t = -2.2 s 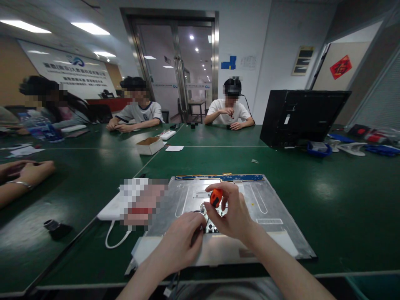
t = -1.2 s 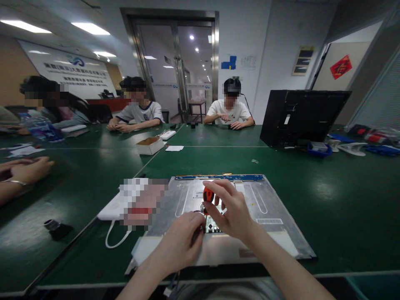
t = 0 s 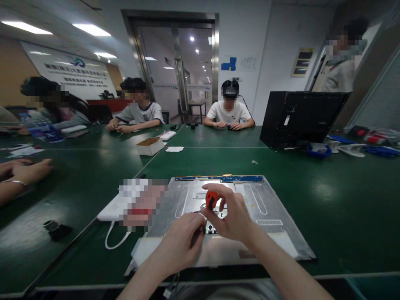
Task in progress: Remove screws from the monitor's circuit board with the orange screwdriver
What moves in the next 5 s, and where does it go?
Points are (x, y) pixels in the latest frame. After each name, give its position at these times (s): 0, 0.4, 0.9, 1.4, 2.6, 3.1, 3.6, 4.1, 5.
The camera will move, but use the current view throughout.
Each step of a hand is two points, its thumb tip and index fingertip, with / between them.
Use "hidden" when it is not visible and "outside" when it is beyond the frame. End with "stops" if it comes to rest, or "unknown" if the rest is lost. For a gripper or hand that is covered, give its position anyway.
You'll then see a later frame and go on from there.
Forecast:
orange and black screwdriver: (211, 202) (215, 199) (212, 199) (206, 195) (215, 198) (214, 199) (205, 196) (215, 197) (212, 198)
right hand: (206, 208)/(206, 191) (208, 206)/(209, 190) (204, 208)/(208, 189) (211, 203)/(202, 184) (206, 205)/(212, 191) (205, 207)/(212, 191) (212, 202)/(203, 185) (209, 203)/(212, 188) (208, 205)/(207, 189)

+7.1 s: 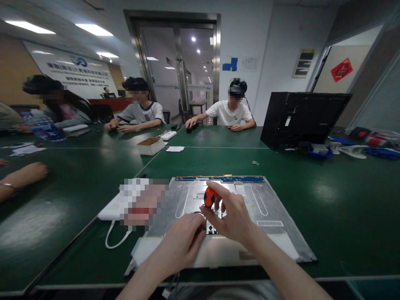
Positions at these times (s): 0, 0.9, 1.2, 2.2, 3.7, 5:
orange and black screwdriver: (209, 199) (209, 199) (209, 199) (216, 193) (259, 177) (262, 174)
left hand: (203, 231)/(207, 233) (204, 232)/(209, 233) (204, 232)/(209, 232) (198, 226)/(203, 229) (211, 194)/(212, 196) (235, 194)/(237, 196)
right hand: (205, 208)/(205, 186) (206, 209)/(205, 186) (205, 209)/(205, 186) (211, 199)/(218, 180) (250, 175)/(259, 174) (255, 171)/(262, 171)

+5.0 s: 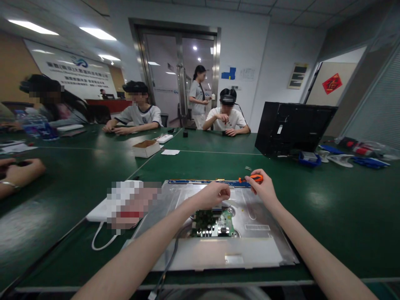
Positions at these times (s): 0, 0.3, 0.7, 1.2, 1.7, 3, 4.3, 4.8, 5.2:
orange and black screwdriver: (252, 179) (252, 180) (251, 180) (250, 181) (250, 181) (244, 174) (236, 180) stops
left hand: (226, 199)/(228, 201) (229, 210)/(229, 210) (228, 210)/(229, 211) (226, 208)/(228, 211) (230, 211)/(228, 211) (228, 212)/(230, 212) stops
right hand: (244, 176)/(252, 177) (244, 177)/(251, 178) (242, 177)/(250, 178) (242, 178)/(249, 178) (241, 179)/(249, 178) (242, 174)/(245, 158) (234, 185)/(235, 167) stops

